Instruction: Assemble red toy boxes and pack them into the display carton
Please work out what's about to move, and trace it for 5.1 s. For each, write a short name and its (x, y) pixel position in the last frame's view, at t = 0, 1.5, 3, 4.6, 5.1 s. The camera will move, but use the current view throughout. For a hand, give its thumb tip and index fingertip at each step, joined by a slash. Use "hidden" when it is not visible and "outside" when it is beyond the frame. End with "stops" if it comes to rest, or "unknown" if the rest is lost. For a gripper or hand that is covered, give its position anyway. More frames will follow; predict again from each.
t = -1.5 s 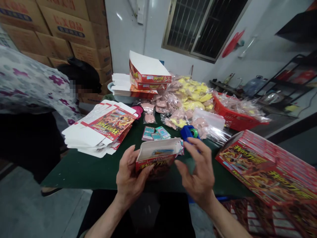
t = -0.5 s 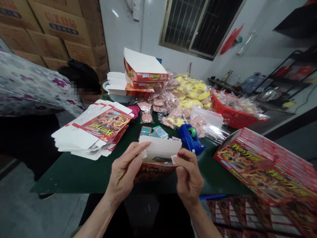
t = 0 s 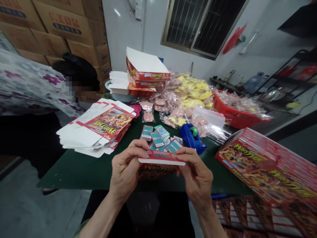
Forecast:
red toy box: (159, 164) (160, 166) (161, 159) (166, 162) (210, 137)
left hand: (145, 154)/(147, 159) (157, 168)/(151, 149) (157, 159)/(150, 147) (163, 165)/(168, 160) unknown
right hand: (182, 163)/(178, 160) (175, 173)/(173, 164) (202, 146)/(201, 146) (171, 165)/(165, 173) (194, 189)/(188, 184)

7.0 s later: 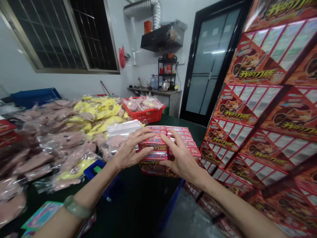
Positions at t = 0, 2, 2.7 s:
block of red toy boxes: (172, 149) (166, 151) (166, 151)
left hand: (152, 150)/(156, 136) (155, 133)/(153, 130) (169, 142)/(163, 133)
right hand: (163, 161)/(161, 135) (173, 141)/(172, 132) (165, 135)/(165, 130)

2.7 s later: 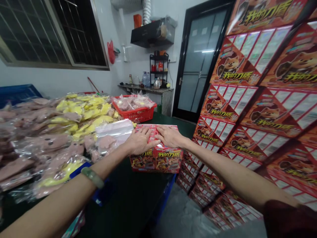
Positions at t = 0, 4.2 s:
block of red toy boxes: (157, 149) outside
left hand: (159, 141)/(154, 132) (102, 130)/(102, 131)
right hand: (156, 134)/(156, 129) (123, 128)/(126, 128)

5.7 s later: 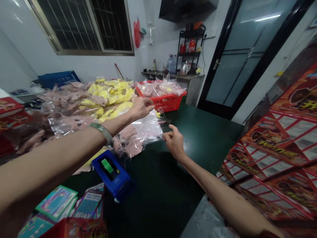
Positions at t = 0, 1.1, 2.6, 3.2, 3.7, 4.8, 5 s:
clear plastic bag: (148, 127) (150, 141) hidden hidden hidden hidden hidden
left hand: (154, 107)/(154, 107) (160, 134)/(160, 130) outside/(289, 198) unknown
right hand: (165, 135)/(164, 128) (153, 156)/(152, 159) unknown

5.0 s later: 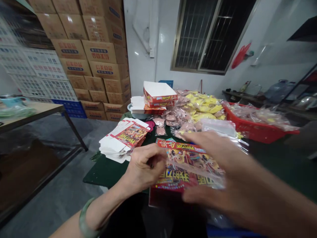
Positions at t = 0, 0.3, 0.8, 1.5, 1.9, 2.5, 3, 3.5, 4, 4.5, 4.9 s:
clear plastic bag: (191, 182) (180, 189) (175, 194) (177, 192) (173, 198) (181, 194) (183, 199) (181, 201) (187, 196) (196, 201) (196, 200)
left hand: (162, 158)/(166, 163) (160, 163)/(160, 163) (163, 172)/(159, 191) (164, 169)/(166, 177) (170, 178)/(173, 189) (176, 172)/(175, 184) (173, 180)/(176, 188) (175, 177)/(175, 188) (175, 178)/(177, 187) (176, 172)/(166, 147) (148, 181)/(145, 185)
right hand: (184, 179)/(185, 137) (183, 169)/(175, 172) (184, 179)/(171, 174) (173, 183)/(168, 167) (177, 171)/(176, 179) (180, 168)/(176, 173) (184, 168)/(184, 175) (180, 172)/(179, 181) (186, 158)/(184, 164) (187, 164)/(178, 164) (242, 160)/(242, 158)

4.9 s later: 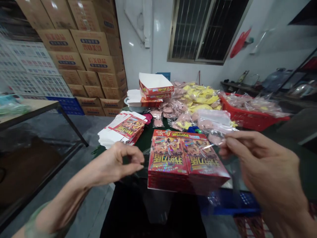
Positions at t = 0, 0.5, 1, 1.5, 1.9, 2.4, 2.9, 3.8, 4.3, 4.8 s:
clear plastic bag: (186, 175) (174, 172) (191, 161) (186, 157) (186, 159) (180, 154) (179, 157) (175, 160) (174, 160) (179, 161)
left hand: (144, 163)/(142, 167) (172, 138)/(173, 142) (184, 134)/(188, 135) (181, 133)/(185, 137) (186, 136)/(188, 135) (177, 128)/(174, 130) (175, 129)/(172, 140) (169, 138)/(169, 143) (170, 142)/(171, 147) (174, 146)/(175, 148)

